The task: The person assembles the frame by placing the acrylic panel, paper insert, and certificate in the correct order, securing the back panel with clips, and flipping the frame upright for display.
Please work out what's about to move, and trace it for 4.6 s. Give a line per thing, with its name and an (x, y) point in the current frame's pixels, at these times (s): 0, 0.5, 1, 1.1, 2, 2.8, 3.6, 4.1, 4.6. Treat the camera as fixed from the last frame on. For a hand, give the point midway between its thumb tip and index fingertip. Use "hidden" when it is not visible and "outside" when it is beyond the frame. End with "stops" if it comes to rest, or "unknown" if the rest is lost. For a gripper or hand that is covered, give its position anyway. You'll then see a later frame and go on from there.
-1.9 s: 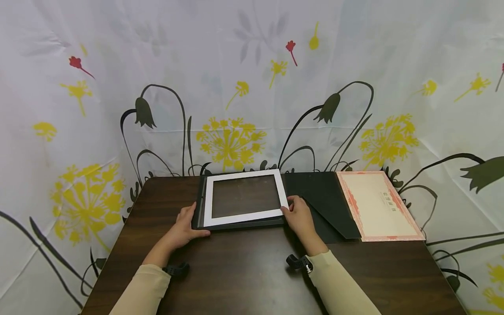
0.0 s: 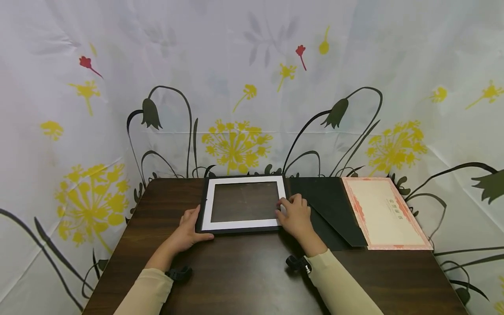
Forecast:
right hand: (267, 206) (269, 184) (267, 183) (266, 182) (267, 182) (296, 200) (397, 236) (406, 241) (406, 242)

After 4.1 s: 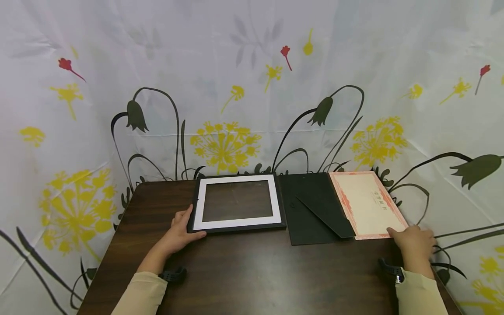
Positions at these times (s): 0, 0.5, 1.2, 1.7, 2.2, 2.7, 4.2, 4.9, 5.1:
cream certificate with red border: (369, 205) (369, 205) (368, 205) (367, 206) (367, 206) (372, 203) (323, 180) (297, 191) (293, 192)
right hand: (390, 231) (391, 232) (381, 226) (376, 227) (371, 227) (387, 229) (344, 201) (313, 199) (308, 202)

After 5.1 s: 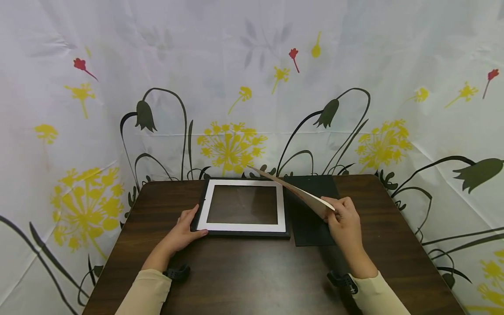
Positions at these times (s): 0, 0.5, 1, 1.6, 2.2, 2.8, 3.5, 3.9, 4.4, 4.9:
cream certificate with red border: (299, 192) (275, 197) (273, 209) (267, 208) (260, 196) (247, 199) (242, 204) stops
right hand: (314, 203) (308, 208) (302, 212) (296, 215) (286, 211) (274, 212) (271, 211) (270, 213) stops

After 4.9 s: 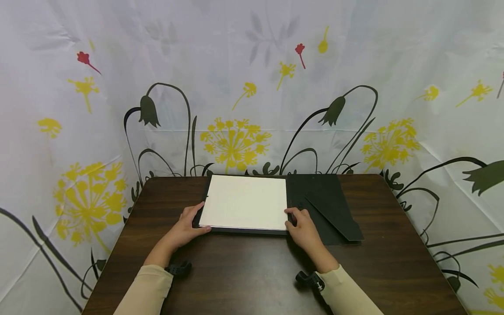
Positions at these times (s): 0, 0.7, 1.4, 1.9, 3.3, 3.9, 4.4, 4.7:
right hand: (275, 215) (275, 216) (279, 216) (328, 212) (338, 237) (338, 235) (337, 227) (340, 223)

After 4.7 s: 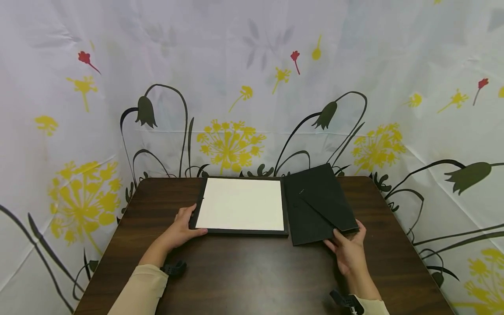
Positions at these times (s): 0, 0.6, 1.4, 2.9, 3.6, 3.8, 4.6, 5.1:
black back panel with stand: (318, 204) (324, 204) (331, 208) (303, 211) (302, 212) (301, 210) (283, 203) (269, 201)
right hand: (332, 222) (337, 220) (354, 221) (326, 218) (334, 218) (332, 215) (313, 201) (298, 198)

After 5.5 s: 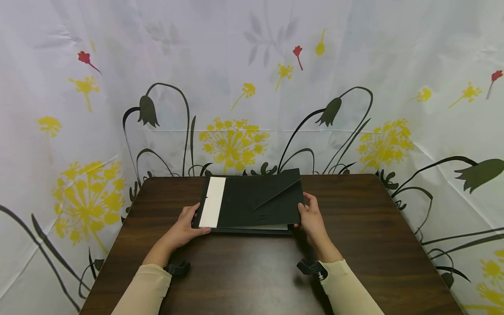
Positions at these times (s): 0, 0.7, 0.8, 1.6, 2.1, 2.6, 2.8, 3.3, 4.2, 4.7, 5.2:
black back panel with stand: (260, 199) (251, 199) (250, 199) (247, 199) (246, 200) (246, 201) (246, 201) (246, 201) (247, 202) stops
right hand: (291, 197) (280, 200) (278, 201) (275, 206) (274, 208) (273, 208) (273, 207) (273, 209) (277, 210) (278, 212) (281, 211)

